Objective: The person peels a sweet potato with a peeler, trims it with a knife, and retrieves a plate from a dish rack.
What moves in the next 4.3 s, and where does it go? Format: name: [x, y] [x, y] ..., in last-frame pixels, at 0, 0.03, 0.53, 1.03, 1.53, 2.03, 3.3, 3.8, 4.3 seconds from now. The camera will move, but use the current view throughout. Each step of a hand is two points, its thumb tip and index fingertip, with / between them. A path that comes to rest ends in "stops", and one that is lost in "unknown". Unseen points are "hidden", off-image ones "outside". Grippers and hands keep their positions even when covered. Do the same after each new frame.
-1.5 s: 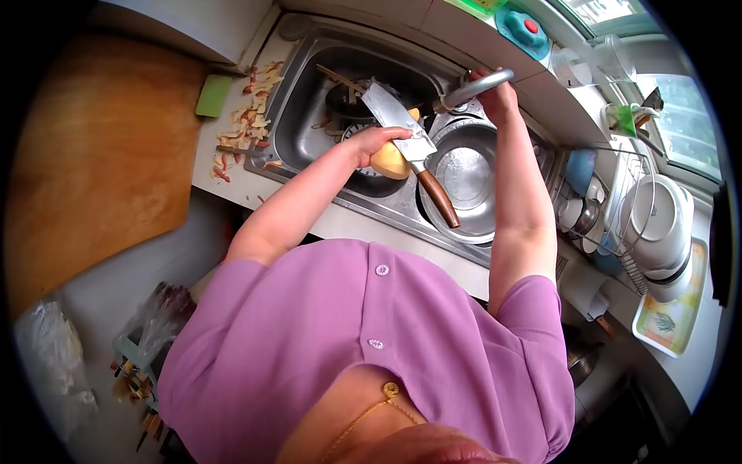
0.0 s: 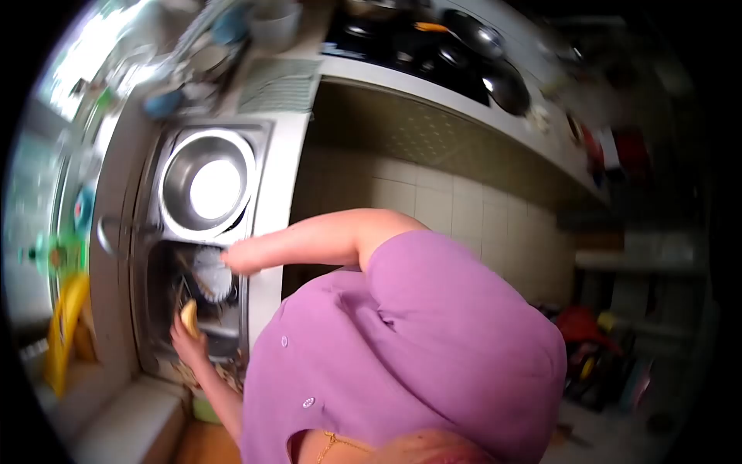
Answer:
peeled sweet potato: [189, 318] [188, 320] [190, 340] [202, 338] [194, 346] [194, 343] [198, 331] [189, 349] [221, 305]
cleaver with wooden handle: [209, 268] [212, 270] [255, 259] [260, 248] [249, 256] [250, 244] [287, 233] [269, 213] [311, 150]
left hand: [195, 330]/[170, 319] [200, 331]/[176, 317] [193, 335]/[174, 333] [212, 356]/[186, 340] [198, 343]/[183, 340] [199, 338]/[181, 336] [213, 334]/[193, 336] [197, 341]/[178, 342] [222, 303]/[214, 297]
right hand: [236, 271]/[235, 267] [241, 273]/[237, 269] [286, 264]/[284, 259] [287, 256]/[290, 249] [282, 250]/[284, 252] [275, 243]/[284, 248] [316, 230]/[325, 232] [322, 202]/[321, 209] [340, 168]/[329, 156]

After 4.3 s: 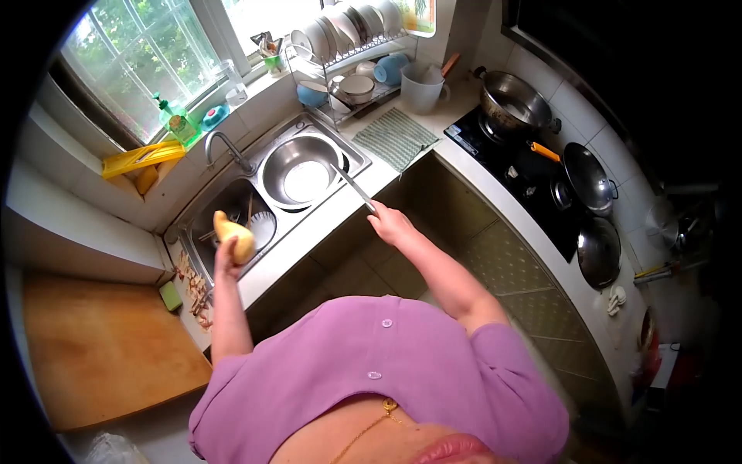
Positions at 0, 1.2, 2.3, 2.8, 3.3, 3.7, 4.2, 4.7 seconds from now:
peeled sweet potato: [234, 239] [303, 154] [276, 143] [276, 145] [274, 147] [273, 147] [281, 144] [418, 164]
cleaver with wooden handle: [358, 191] [304, 150] [276, 139] [276, 140] [274, 142] [272, 143] [283, 140] [427, 164]
white plate: [315, 41] [315, 41] [315, 41] [315, 34] [316, 32] [321, 27] [343, 24] [549, 229]
left hand: [235, 236]/[237, 233] [297, 156]/[308, 152] [271, 144]/[281, 140] [271, 144]/[279, 141] [269, 146]/[278, 143] [267, 146]/[276, 143] [276, 139]/[285, 139] [414, 155]/[422, 158]
right hand: [369, 217]/[371, 206] [388, 150]/[397, 142] [323, 38]/[326, 41] [319, 28]/[321, 31] [318, 13]/[319, 15] [333, 6]/[334, 7] [377, 7]/[373, 8] [568, 254]/[565, 252]

